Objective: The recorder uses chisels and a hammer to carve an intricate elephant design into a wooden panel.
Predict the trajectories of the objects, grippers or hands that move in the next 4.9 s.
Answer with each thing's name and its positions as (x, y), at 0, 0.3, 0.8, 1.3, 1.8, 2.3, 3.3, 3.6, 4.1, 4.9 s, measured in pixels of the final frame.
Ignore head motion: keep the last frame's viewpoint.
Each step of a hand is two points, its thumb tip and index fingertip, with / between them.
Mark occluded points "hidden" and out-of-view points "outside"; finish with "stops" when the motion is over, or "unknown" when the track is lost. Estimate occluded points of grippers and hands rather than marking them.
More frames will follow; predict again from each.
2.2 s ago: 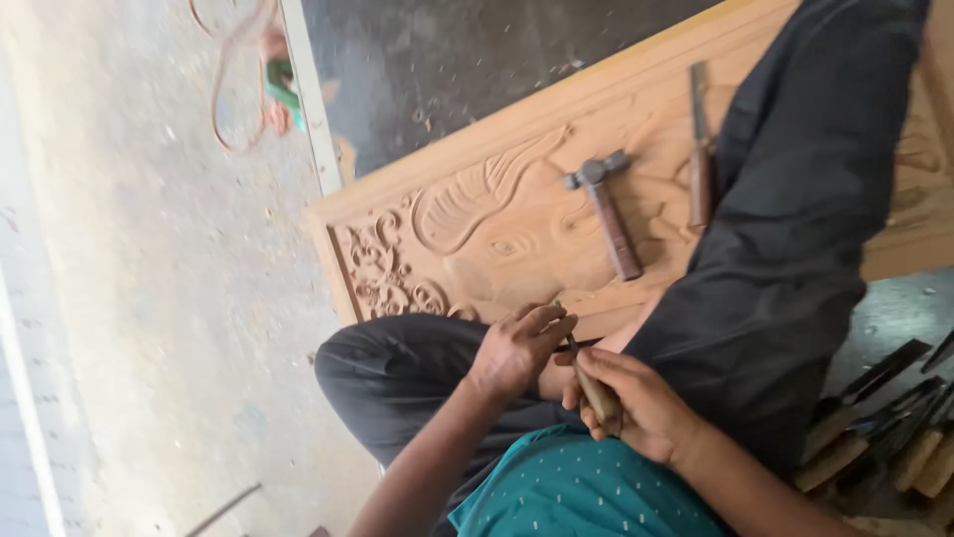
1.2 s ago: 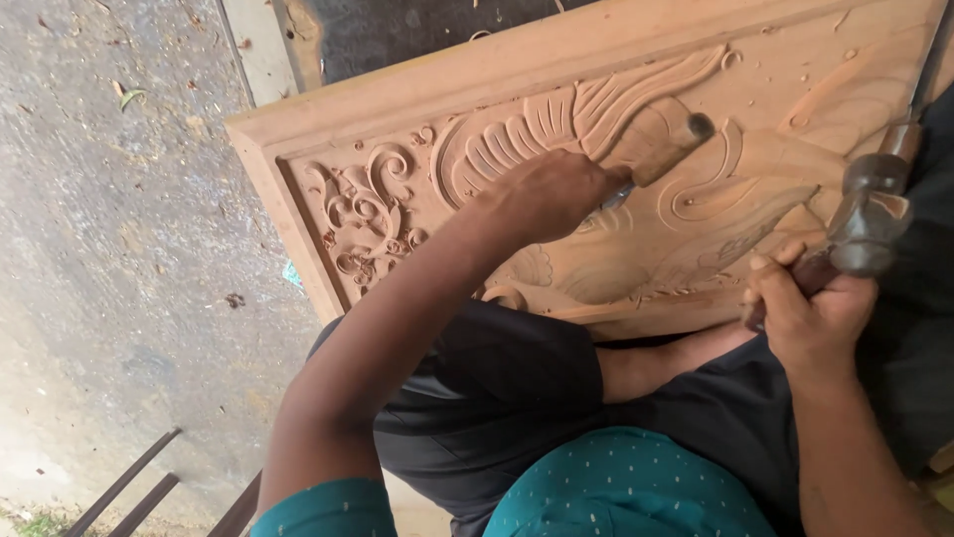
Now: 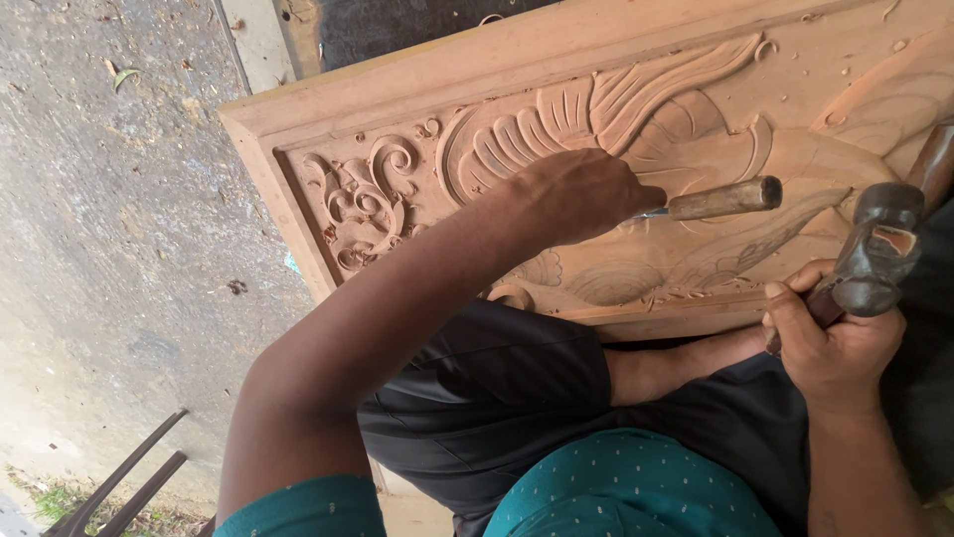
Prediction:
ball-peen hammer with wooden handle: (857, 272) (867, 283) (826, 269) (816, 265) (786, 260) (759, 256) (759, 264) (695, 254) (741, 267) (668, 249)
narrow chisel with light wooden handle: (707, 201) (699, 216) (685, 228) (680, 216) (661, 205) (654, 240) (627, 211) (616, 217) (607, 208) hidden
left hand: (614, 210)/(666, 197) (615, 207)/(665, 202) (615, 210)/(661, 208) (609, 206)/(658, 200) (615, 211)/(639, 204) (596, 231)/(636, 221) (597, 230)/(604, 221) (597, 231)/(608, 218) (592, 229)/(599, 216) (570, 242)/(590, 223)
right hand: (773, 285)/(786, 290) (780, 290)/(793, 299) (749, 290)/(793, 283) (748, 293)/(787, 292) (739, 295)/(781, 290) (726, 289)/(766, 278) (717, 299)/(759, 284) (700, 285)/(742, 279) (708, 301)/(743, 280) (688, 285)/(728, 268)

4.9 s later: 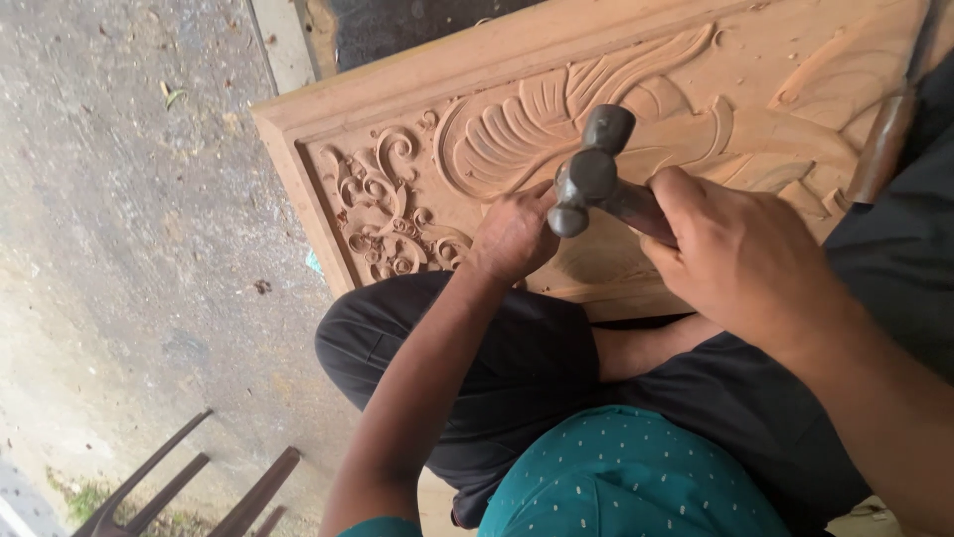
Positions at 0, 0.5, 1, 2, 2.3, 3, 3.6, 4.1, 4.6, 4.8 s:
ball-peen hammer with wooden handle: (619, 194) (600, 196) (620, 198) (575, 212) (574, 210) (575, 223) (578, 215) (584, 208) (728, 217) (743, 230)
narrow chisel with light wooden handle: hidden hidden (532, 185) hidden hidden hidden hidden hidden (498, 181) (559, 159)
left hand: (552, 217)/(569, 197) (555, 217)/(554, 212) (550, 215)/(557, 202) (557, 217)/(555, 218) (553, 221)/(554, 223) (571, 224)/(571, 222) (564, 224)/(556, 235) (562, 217)/(555, 236) (540, 192)/(539, 185) (563, 188)/(558, 180)
right hand: (646, 235)/(678, 214) (637, 236)/(665, 213) (627, 245)/(639, 172) (616, 262)/(587, 200) (610, 256)/(575, 196) (619, 279)/(586, 212) (623, 268)/(591, 206) (614, 257)/(592, 201) (727, 261)/(726, 196) (721, 264)/(722, 229)

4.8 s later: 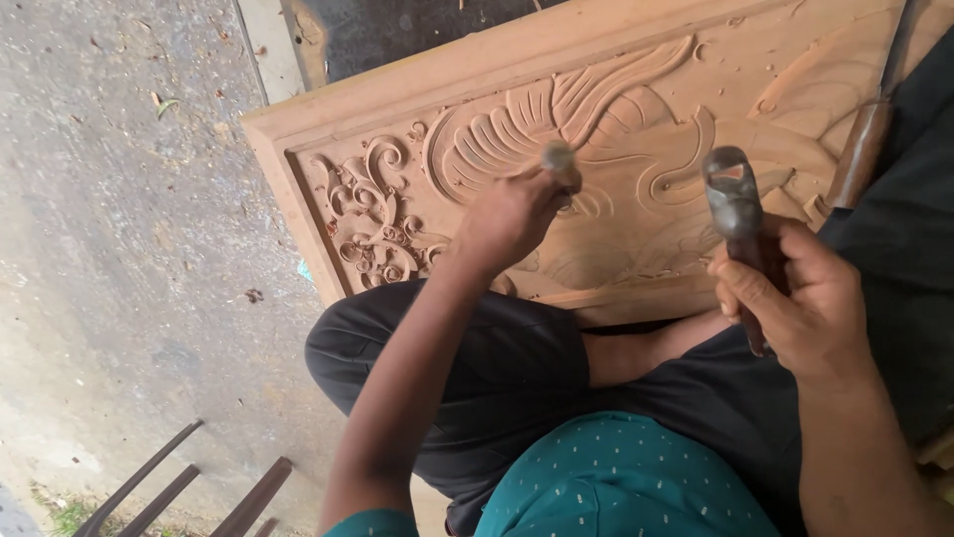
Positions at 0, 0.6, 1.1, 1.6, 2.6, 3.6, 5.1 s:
ball-peen hammer with wooden handle: (742, 239) (744, 242) (741, 240) (718, 207) (802, 98) stops
narrow chisel with light wooden handle: (562, 170) (652, 163) (652, 192) (638, 200) (540, 293) hidden hidden
left hand: (565, 197)/(561, 190) (595, 174)/(620, 169) (587, 187)/(626, 179) (581, 182)/(623, 179) (544, 278)/(549, 233) (547, 317)/(537, 276) (578, 242)/(585, 212)
right hand: (725, 270)/(724, 236) (725, 265)/(723, 250) (720, 270)/(725, 238) (680, 244)/(723, 218) (704, 213)/(724, 177) (844, 107)/(807, 125) (936, 369)/(952, 363)

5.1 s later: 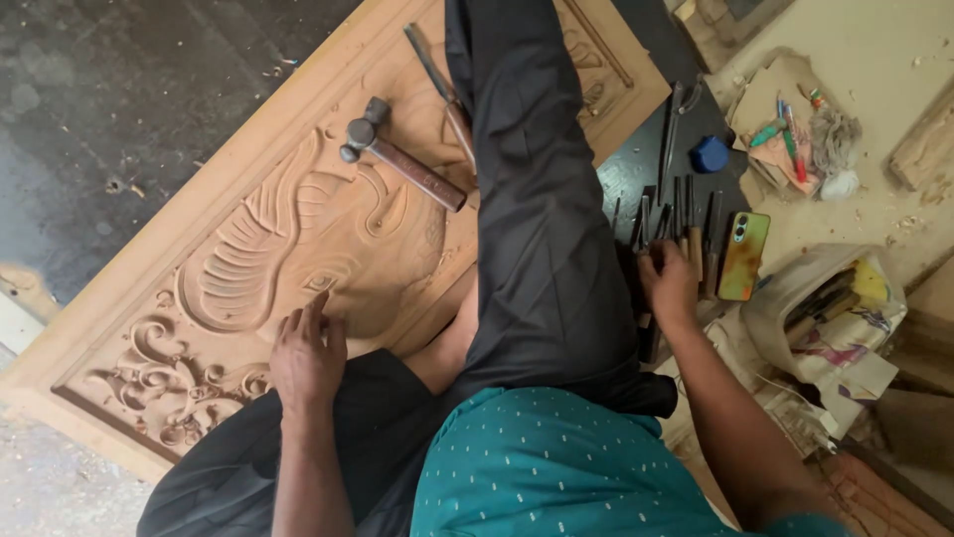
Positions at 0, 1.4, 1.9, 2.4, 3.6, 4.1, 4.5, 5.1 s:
left hand: (332, 316)/(322, 293) (332, 308)/(313, 274) (353, 313)/(334, 277) (365, 306)/(341, 274) (371, 312)/(352, 274) (335, 312)/(311, 270) (346, 306)/(323, 262) (348, 313)/(324, 268)
right hand: (643, 254)/(651, 244) (655, 228)/(659, 224) (618, 200)/(609, 190) (584, 151)/(577, 145) (582, 74)/(571, 58) (718, 176)/(713, 167) (622, 230)/(631, 234) (679, 254)/(684, 247)

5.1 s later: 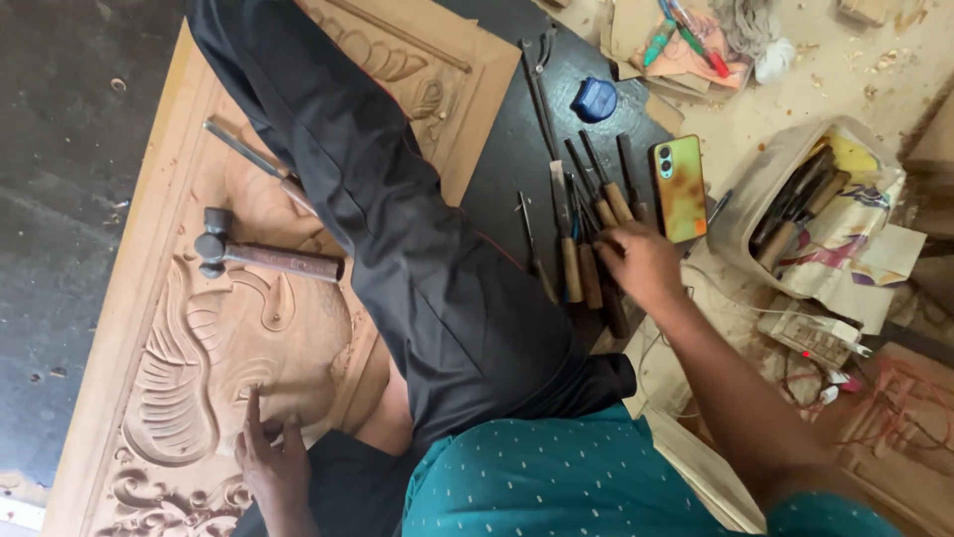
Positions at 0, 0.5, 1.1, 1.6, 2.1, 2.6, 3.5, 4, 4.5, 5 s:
left hand: (295, 422)/(254, 391) (296, 418)/(254, 391) (293, 444)/(251, 413) (303, 414)/(264, 391) (311, 402)/(284, 372) (285, 425)/(253, 402) (284, 425)/(254, 405) (284, 425)/(255, 407) (283, 423)/(253, 405) (279, 441)/(248, 424)
right hand: (602, 246)/(605, 236) (541, 236)/(553, 219) (544, 231)/(542, 216) (596, 182)/(593, 181) (581, 186)/(576, 175) (553, 181)/(558, 167) (592, 267)/(599, 263) (593, 269)/(613, 269) (558, 284)/(557, 256) (620, 246)/(623, 231)

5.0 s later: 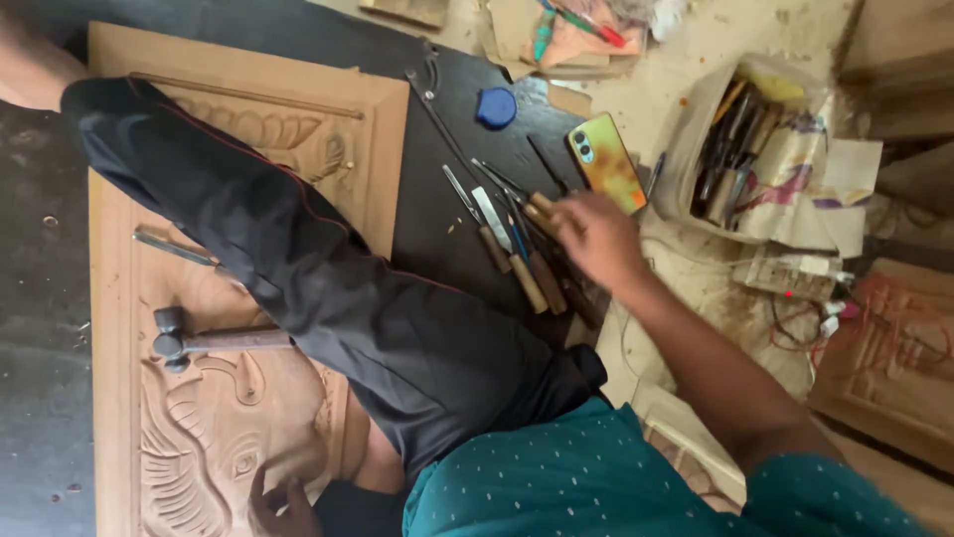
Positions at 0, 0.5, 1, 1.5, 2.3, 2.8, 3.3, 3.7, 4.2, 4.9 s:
flat all-metal chisel: hidden hidden (773, 127) (339, 410) (318, 418) (319, 418) (317, 419) (314, 417) (314, 429) (317, 425)
left hand: (295, 479)/(262, 469) (296, 477)/(260, 470) (307, 470)/(271, 463) (340, 474)/(313, 454) (306, 423)/(314, 407) stops
right hand: (562, 222)/(562, 208) (698, 146)/(713, 133) (781, 123)/(792, 103) (338, 412)/(333, 408) (298, 427)/(308, 415) (295, 428)/(309, 416) (292, 427)/(308, 417) (291, 423)/(311, 413) (292, 441)/(305, 424) (292, 433)/(307, 421)

